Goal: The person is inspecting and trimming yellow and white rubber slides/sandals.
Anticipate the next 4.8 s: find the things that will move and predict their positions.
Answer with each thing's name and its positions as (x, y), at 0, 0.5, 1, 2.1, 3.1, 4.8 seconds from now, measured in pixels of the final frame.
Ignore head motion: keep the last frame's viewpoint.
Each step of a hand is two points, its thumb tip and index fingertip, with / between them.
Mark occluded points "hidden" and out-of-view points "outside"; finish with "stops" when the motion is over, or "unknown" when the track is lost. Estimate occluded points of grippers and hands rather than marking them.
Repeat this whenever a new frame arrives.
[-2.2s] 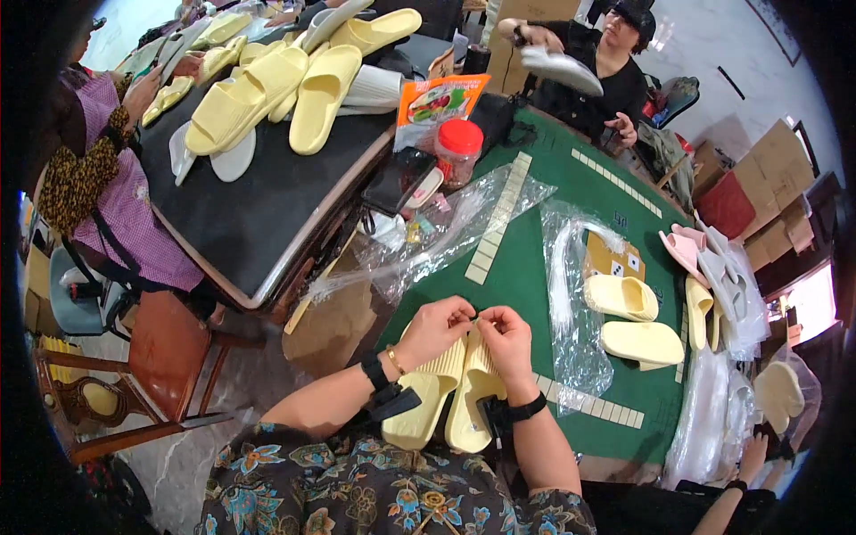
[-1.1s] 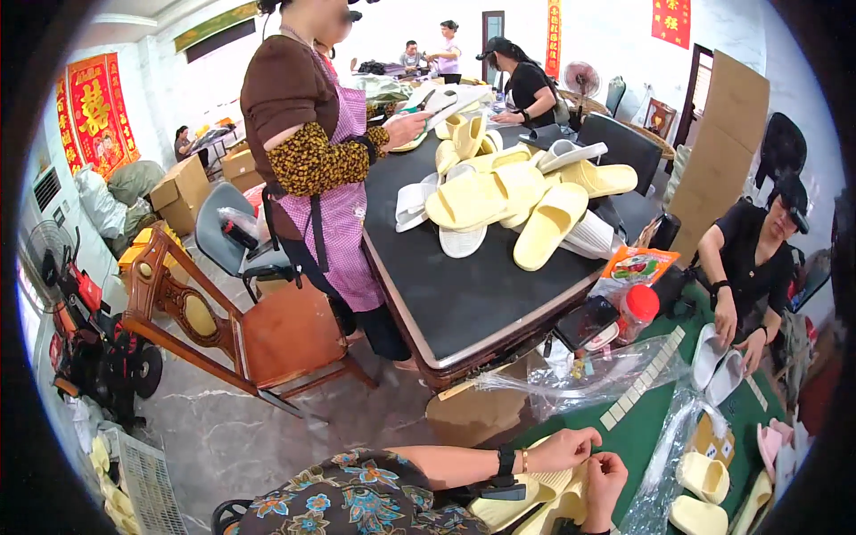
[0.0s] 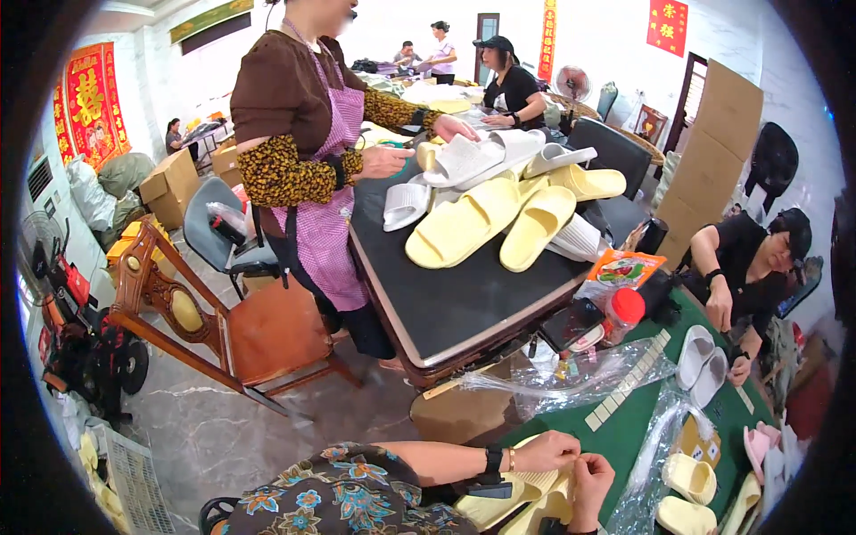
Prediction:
yellow rubber slide: (506, 492) (506, 492) (598, 491) (712, 494) stops
yellow rubber slide: (546, 514) (574, 485) (645, 521) outside stops
yellow rubber slide: (448, 233) (448, 233) (433, 240) (502, 436) (553, 462) (553, 462)
yellow rubber slide: (492, 206) (492, 206) (476, 216) (601, 532) (570, 482) (571, 484)
left hand: (574, 457)/(572, 455) (457, 285)/(443, 255) (394, 250)/(398, 249) (495, 393)/(508, 379) (513, 391)/(509, 386) (505, 487)/(512, 483)
right hand: (580, 461)/(579, 462) (578, 499)/(605, 474) (670, 523)/(689, 505) (658, 524)/(658, 516) (574, 510)/(601, 491) (562, 514)/(565, 499)

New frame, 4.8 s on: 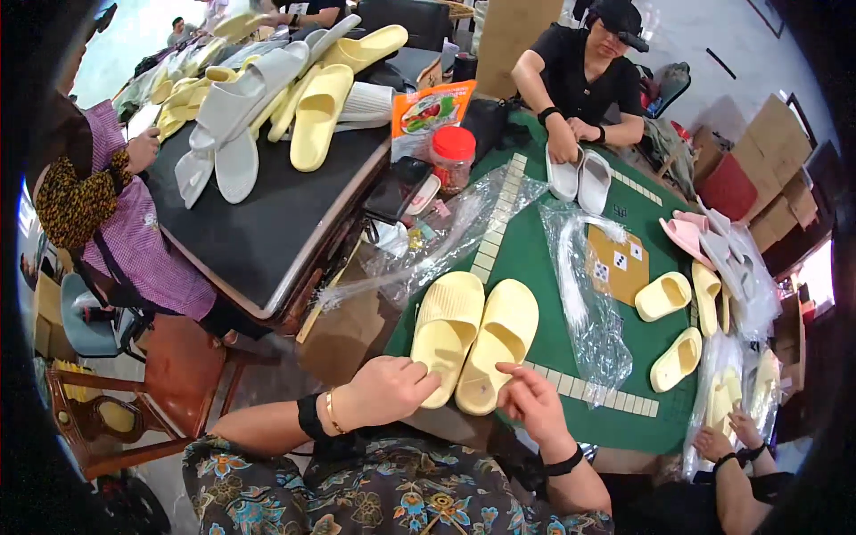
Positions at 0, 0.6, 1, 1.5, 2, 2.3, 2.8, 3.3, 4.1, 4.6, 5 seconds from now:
thin clear plastic tie: (461, 381) (437, 431) (455, 387) (475, 350) (489, 318) (486, 284) (492, 297) (489, 306) stops
left hand: (423, 390)/(426, 384) (406, 411)/(408, 406) (424, 376)/(426, 369) (433, 356)/(449, 336) (435, 329)/(440, 320) (440, 280)/(426, 280) (455, 296)/(452, 297) (479, 306)/(478, 302) (479, 311)/(479, 306) stops
right hand: (504, 387)/(496, 369) (455, 432)/(453, 449) (475, 389)/(471, 404) (518, 368)/(509, 360) (539, 322)/(543, 313) (534, 294)/(541, 300) (522, 304)/(524, 305) (496, 315)/(497, 314) stops

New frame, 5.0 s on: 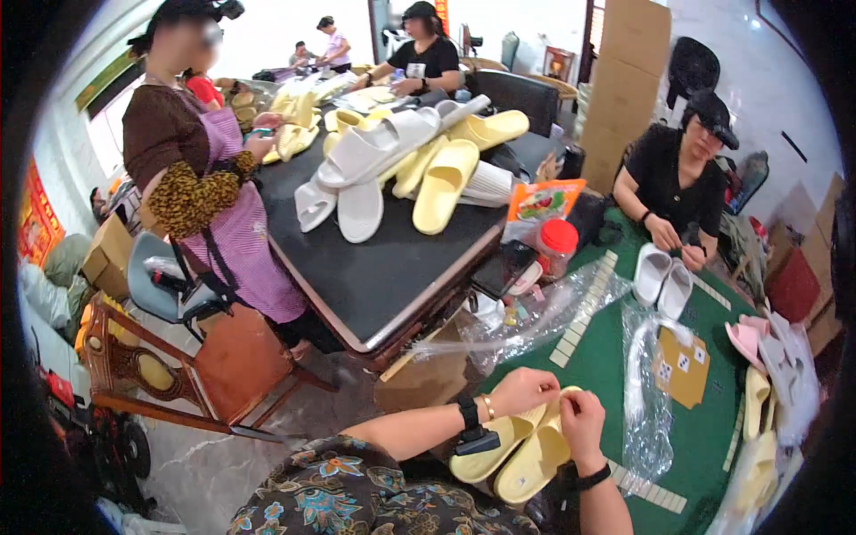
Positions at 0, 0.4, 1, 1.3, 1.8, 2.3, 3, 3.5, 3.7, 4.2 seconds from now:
yellow rubber slide: (498, 439) (498, 439) (498, 439) (498, 439) (498, 439) (673, 402) (725, 403) stops
yellow rubber slide: (538, 455) (538, 455) (538, 455) (538, 455) (546, 442) (726, 434) (714, 444) stops
white rubber slide: (358, 152) (358, 152) (358, 152) (358, 152) (358, 152) (361, 156) (351, 158) (487, 362) (468, 382) (530, 410)
white rubber slide: (409, 130) (409, 130) (409, 130) (409, 130) (409, 130) (410, 132) (400, 144) (574, 400) (581, 447) (572, 435)
left hand: (556, 393)/(555, 387) (562, 398)/(558, 393) (564, 393)/(561, 392) (564, 397)/(561, 395) (390, 222)/(386, 219) (327, 181)/(333, 185) (335, 178)/(336, 176) (429, 335)/(439, 327) (420, 342)/(431, 332) (551, 360)/(554, 326)
right hand: (565, 401)/(566, 400) (568, 401)/(569, 400) (572, 397)/(573, 392) (571, 397)/(572, 392) (569, 444)/(586, 412) (739, 437)/(753, 422) (701, 440)/(707, 431) (622, 406)/(615, 393) (637, 444)/(639, 433) (629, 407)/(647, 384)

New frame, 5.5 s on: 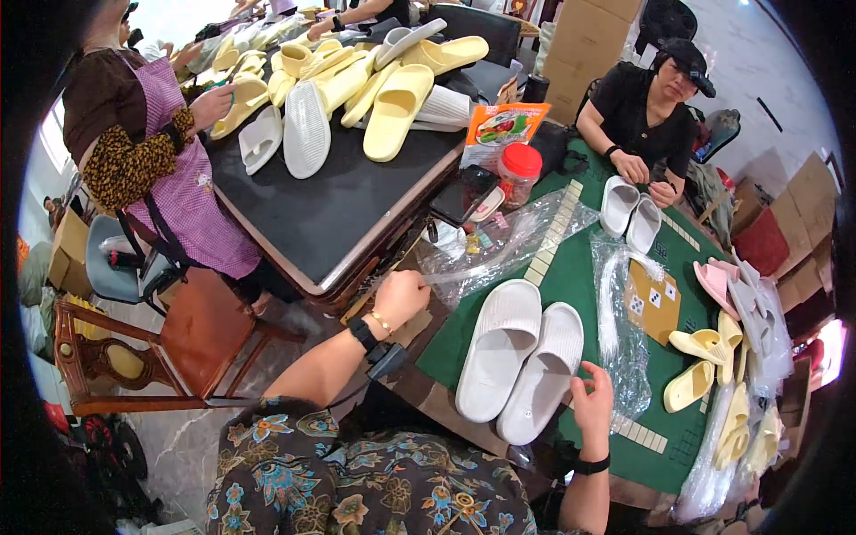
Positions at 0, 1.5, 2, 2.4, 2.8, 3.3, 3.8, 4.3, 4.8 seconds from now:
thin clear plastic tie: (448, 277) (252, 202) (250, 220) (432, 342) (488, 431) (498, 437) (505, 439) (505, 402) (515, 337)
left hand: (427, 287)/(419, 286) (226, 213)/(249, 208) (250, 213)/(261, 210) (459, 372)/(465, 376) (475, 398)/(470, 407) (490, 403)/(479, 411) (498, 411)/(486, 418) (497, 375)/(488, 385) (499, 312)/(490, 313)
right hand: (576, 381)/(586, 365) (549, 369)/(553, 348) (539, 370)/(548, 344) (490, 399)/(498, 358) (516, 438)/(521, 427) (505, 460)/(509, 458) (516, 464)/(520, 465) (515, 433)/(518, 444) (525, 361)/(530, 375)

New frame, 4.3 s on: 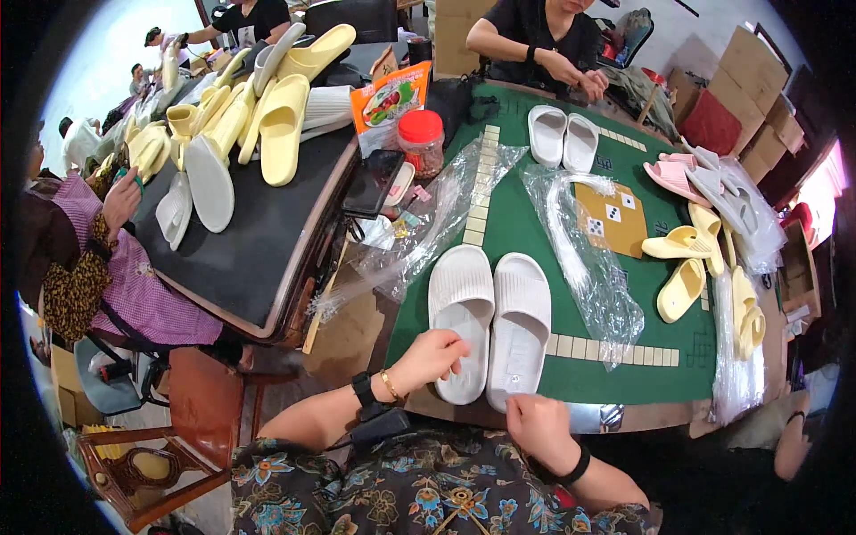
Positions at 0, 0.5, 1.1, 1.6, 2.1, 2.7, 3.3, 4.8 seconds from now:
thin clear plastic tie: (488, 374) (474, 306) (503, 271) hidden hidden hidden (514, 274) (511, 280)
left hand: (470, 350)/(466, 363) (447, 287)/(440, 291) (486, 248)/(480, 246) (519, 258)/(516, 258) (514, 261)/(512, 260) (513, 272)/(511, 270) (503, 276)/(503, 271) (503, 283)/(504, 278)
right hand: (510, 402)/(518, 410) (494, 326)/(505, 337) (492, 329)/(502, 336) (498, 329)/(505, 332) (542, 272)/(544, 258) (517, 273)/(517, 274) (523, 274)/(519, 279) (518, 280)/(516, 287)

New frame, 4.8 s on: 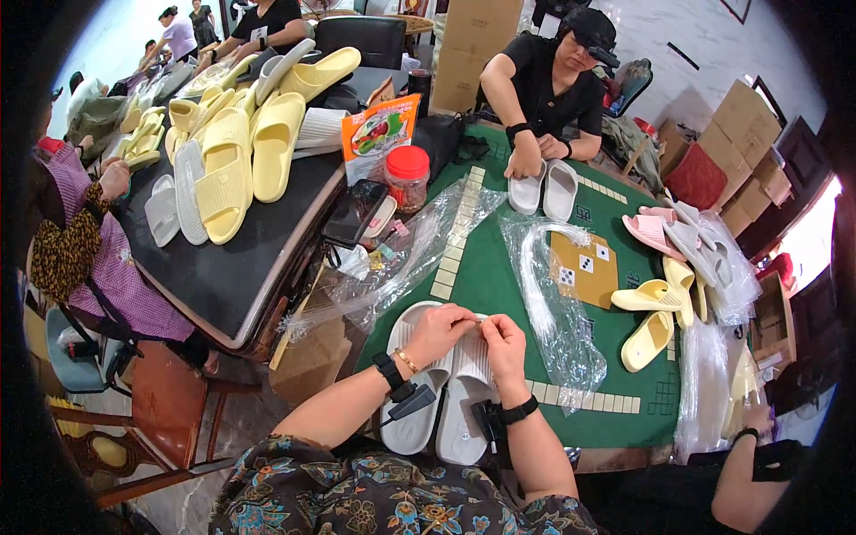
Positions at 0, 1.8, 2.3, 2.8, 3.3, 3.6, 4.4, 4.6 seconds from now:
left hand: (471, 323)/(472, 319) (471, 323)/(472, 319) (471, 323)/(472, 320) (470, 325)/(470, 321) (472, 325)/(471, 321) (476, 322)/(474, 319) (242, 224)/(226, 216) (236, 234)/(233, 229)
right hand: (486, 322)/(482, 328) (487, 321)/(484, 327) (483, 322)/(481, 328) (481, 324)/(479, 329) (478, 326)/(479, 334) (487, 323)/(487, 331) (505, 372)/(512, 342) (514, 373)/(512, 343)

